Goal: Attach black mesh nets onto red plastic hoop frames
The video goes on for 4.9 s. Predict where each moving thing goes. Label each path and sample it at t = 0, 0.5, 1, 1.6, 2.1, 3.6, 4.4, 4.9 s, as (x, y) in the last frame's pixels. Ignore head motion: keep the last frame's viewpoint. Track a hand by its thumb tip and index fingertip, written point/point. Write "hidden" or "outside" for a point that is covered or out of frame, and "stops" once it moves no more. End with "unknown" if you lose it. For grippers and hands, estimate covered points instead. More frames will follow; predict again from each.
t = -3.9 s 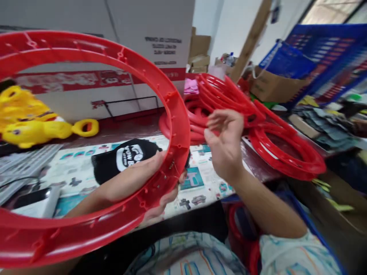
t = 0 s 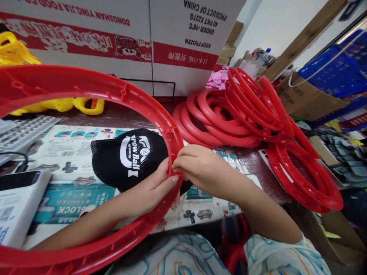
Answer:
large red plastic hoop frame: (77, 174) (83, 176) (90, 182) (90, 176) (87, 185) (85, 182) (86, 194) (89, 186)
left hand: (180, 174)/(182, 165) (180, 177)/(178, 165) (178, 185)/(183, 165) (179, 190)/(182, 171) (181, 182)/(182, 165) (182, 189)/(188, 172) (179, 195)/(184, 177) (184, 191)/(190, 169)
right hand: (179, 165)/(174, 170) (175, 166)/(177, 170) (183, 168)/(179, 172) (185, 172)/(183, 180) (179, 174)/(179, 178) (180, 171)/(182, 175) (179, 163)/(177, 170) (182, 166)/(181, 171)

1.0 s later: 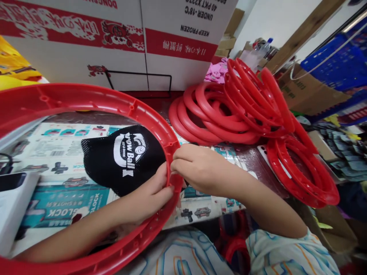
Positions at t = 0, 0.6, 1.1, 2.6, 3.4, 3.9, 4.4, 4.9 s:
large red plastic hoop frame: (77, 183) (78, 177) (75, 187) (72, 183) (74, 196) (76, 188) (76, 200) (74, 198)
left hand: (175, 184)/(180, 163) (176, 190)/(179, 169) (177, 181)/(179, 163) (178, 188)/(185, 170) (176, 194)/(181, 176) (181, 191)/(187, 168) (178, 183)/(180, 175) (182, 191)/(185, 180)
right hand: (180, 166)/(175, 171) (182, 171)/(180, 179) (175, 173)/(176, 177) (176, 170)/(179, 174) (175, 162)/(173, 169) (178, 165)/(178, 170) (176, 167)/(180, 173) (181, 167)/(177, 176)

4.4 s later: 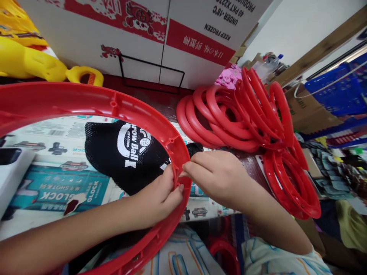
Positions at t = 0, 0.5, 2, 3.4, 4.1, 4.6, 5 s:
large red plastic hoop frame: (83, 187) (81, 185) (93, 187) (81, 192) (83, 197) (81, 199) (75, 197)
left hand: (184, 182)/(185, 174) (188, 190)/(191, 179) (186, 190)/(189, 178) (179, 186)/(181, 168) (184, 190)/(184, 167) (179, 173)/(175, 163) (180, 179)/(182, 164)
right hand: (188, 166)/(189, 173) (192, 167)/(186, 175) (186, 168)/(189, 176) (181, 159)/(183, 171) (180, 158)/(177, 167) (177, 159)/(180, 165) (180, 154)/(172, 166)

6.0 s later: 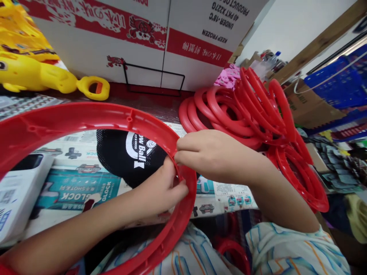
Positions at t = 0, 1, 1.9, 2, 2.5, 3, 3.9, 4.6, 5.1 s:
large red plastic hoop frame: (92, 196) (95, 198) (97, 196) (97, 198) (103, 188) (113, 175) (115, 175) (120, 175) (114, 179)
left hand: (185, 177)/(185, 163) (185, 177)/(184, 164) (189, 190)/(190, 175) (189, 190)/(191, 175) (192, 186)/(191, 174) (190, 186)/(186, 177) (191, 174)/(186, 173) (189, 170)/(185, 168) (189, 175)/(187, 175)
right hand: (183, 153)/(186, 161) (182, 156)/(185, 164) (182, 156)/(188, 165) (181, 157)/(188, 164) (180, 153)/(194, 164) (171, 157)/(187, 162) (179, 163)/(184, 171) (181, 159)/(181, 167) (177, 145)/(180, 158)

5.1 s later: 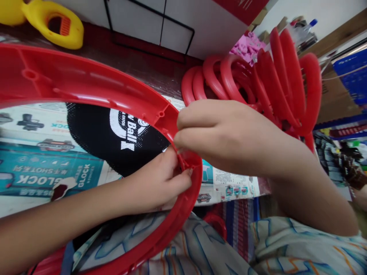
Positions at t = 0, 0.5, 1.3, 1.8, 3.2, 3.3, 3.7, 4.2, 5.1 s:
large red plastic hoop frame: (86, 170) (84, 184) (49, 213) (49, 231) (73, 227) (75, 226) (66, 248) hidden (59, 229)
thin copper wire: hidden hidden (267, 132) (277, 126) (281, 126) (282, 126) (304, 120) (315, 118) (283, 104)
right hand: (185, 129)/(185, 146) (186, 134)/(189, 145) (194, 167)/(194, 176) (191, 186)/(193, 194) (193, 182)/(195, 191) (192, 180)/(197, 188) (197, 174)/(202, 189) (197, 179)/(200, 191) (191, 172)/(202, 185)

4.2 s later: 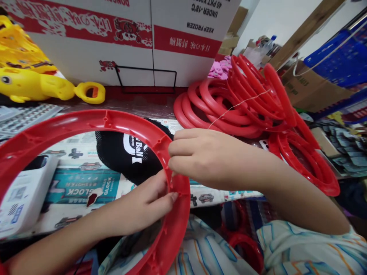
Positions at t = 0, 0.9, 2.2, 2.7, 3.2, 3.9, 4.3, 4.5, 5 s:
large red plastic hoop frame: (87, 202) (98, 195) (100, 187) (112, 171) (117, 171) (124, 172) (132, 168) (125, 174) (122, 175)
thin copper wire: (231, 109) (221, 106) hidden hidden (207, 135) (205, 136) (210, 133) (210, 132) (206, 132)
left hand: (182, 189)/(182, 192) (182, 173)/(180, 161) (186, 170)/(184, 164) (177, 169)/(176, 159) (171, 185)/(175, 175) (181, 183)/(182, 178) unknown
right hand: (174, 161)/(181, 172) (176, 162)/(185, 170) (175, 151)/(180, 160) (171, 155)/(174, 159) (173, 163)/(176, 169) (173, 159)/(180, 166) (173, 154)/(181, 163) (173, 154)/(181, 162) (172, 151)/(176, 161)

